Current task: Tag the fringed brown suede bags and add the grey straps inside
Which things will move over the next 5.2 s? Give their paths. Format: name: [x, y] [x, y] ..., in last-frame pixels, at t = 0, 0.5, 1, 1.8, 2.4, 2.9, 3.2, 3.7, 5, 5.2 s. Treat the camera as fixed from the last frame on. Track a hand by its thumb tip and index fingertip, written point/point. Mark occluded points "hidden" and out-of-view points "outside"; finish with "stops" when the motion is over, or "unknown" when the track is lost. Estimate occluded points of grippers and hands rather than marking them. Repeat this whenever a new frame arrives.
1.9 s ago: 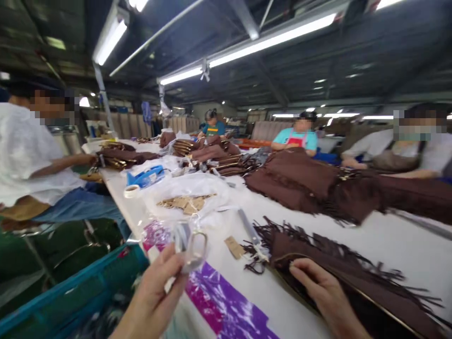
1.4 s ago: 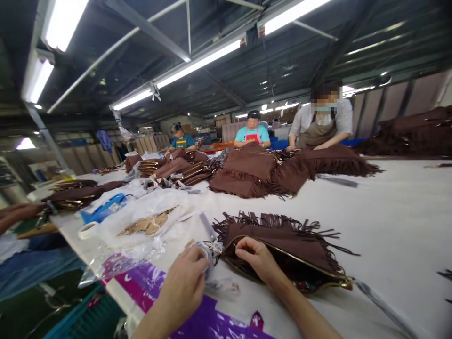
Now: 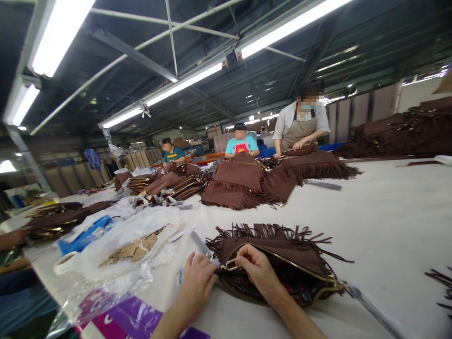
fringed brown suede bag: [275, 264] [281, 265] [281, 265] [282, 265] [280, 263] [280, 263] [280, 265] [280, 262] [260, 258] [264, 260]
coiled grey strap: [188, 271] [196, 268] [198, 270] [196, 267] [197, 268] [197, 269] [198, 270] [205, 271] [265, 283] [270, 290]
left hand: [215, 274]/[218, 281] [220, 254]/[225, 255] [230, 260]/[236, 254] [222, 241]/[225, 247] [231, 253]/[234, 260] [232, 256]/[234, 265] [233, 257]/[235, 266] [197, 266]/[203, 253] [234, 265]/[238, 274] [235, 266]/[239, 275]
right hand: [235, 258]/[240, 263] [234, 259]/[236, 264] [232, 259]/[238, 261] [238, 248]/[238, 247] [235, 252]/[237, 255] [235, 254]/[236, 259] [238, 255]/[235, 264] [238, 252]/[233, 251] [284, 277]/[292, 265] [275, 305]/[276, 272]

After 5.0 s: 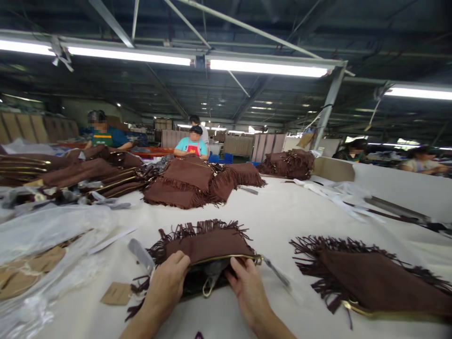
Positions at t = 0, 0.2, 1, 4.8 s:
left hand: [184, 265]/[187, 273] [185, 266]/[188, 274] [180, 275]/[185, 284] unknown
right hand: [230, 263]/[233, 254] [219, 291]/[221, 262] [247, 252]/[245, 256] [222, 204]/[222, 203]

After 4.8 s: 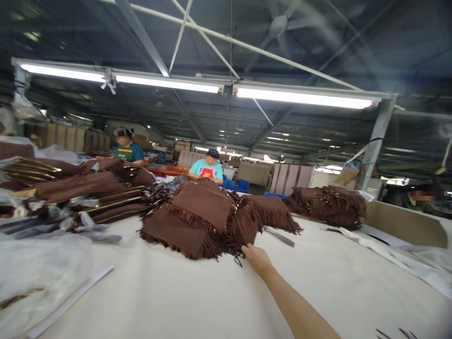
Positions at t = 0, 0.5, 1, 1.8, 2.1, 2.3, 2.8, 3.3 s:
fringed brown suede bag: [244, 226] [240, 302] outside outside outside outside outside outside
right hand: [244, 255]/[243, 252] outside outside outside outside outside unknown

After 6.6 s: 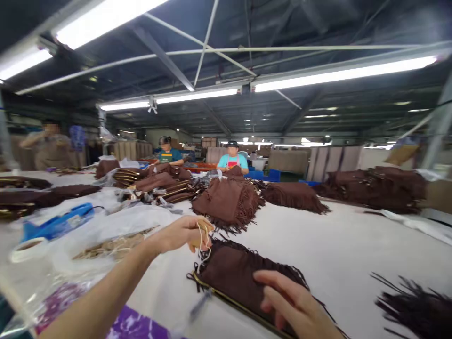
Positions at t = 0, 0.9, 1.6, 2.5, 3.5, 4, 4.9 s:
fringed brown suede bag: [247, 281] [247, 281] [245, 277] [228, 275] [225, 269] [224, 268] [228, 264]
brown paper hang tag with string: [200, 235] [266, 313] outside outside hidden hidden outside
left hand: [204, 239]/[212, 233] [266, 325]/[281, 329] [317, 337]/outside [221, 317]/[229, 331] [215, 320]/[213, 311] [215, 309]/[218, 304] [211, 291]/[212, 300]
right hand: [263, 290]/[253, 275] [328, 301]/[333, 321] [363, 305]/[347, 289] [284, 319]/[285, 331] [230, 319]/[227, 330] [226, 315]/[223, 326] [230, 314]/[227, 321]

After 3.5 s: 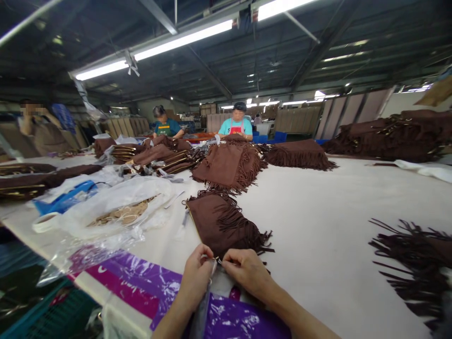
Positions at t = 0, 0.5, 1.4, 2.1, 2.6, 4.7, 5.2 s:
fringed brown suede bag: [222, 226] [222, 225] [224, 222] [224, 222] [224, 222] [235, 222] [235, 216]
brown paper hang tag with string: hidden hidden [256, 300] [253, 284] [241, 282] hidden hidden
left hand: [212, 265]/[211, 259] [212, 258]/[215, 253] [208, 245]/[209, 251] [225, 247]/[223, 252] [222, 243]/[218, 249] [193, 247]/[200, 244] [190, 257]/[196, 257]
right hand: [227, 264]/[224, 272] [223, 261]/[221, 269] [226, 261]/[224, 265] [229, 241]/[230, 250] [232, 242]/[232, 241] unknown

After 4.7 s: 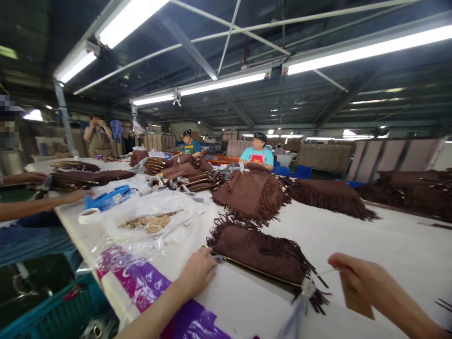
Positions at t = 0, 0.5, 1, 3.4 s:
fringed brown suede bag: [260, 256] [261, 250] [261, 242] [259, 239]
left hand: [216, 273]/[222, 271] [212, 283]/[217, 285] [177, 243]/[182, 236] [178, 249]/[186, 245]

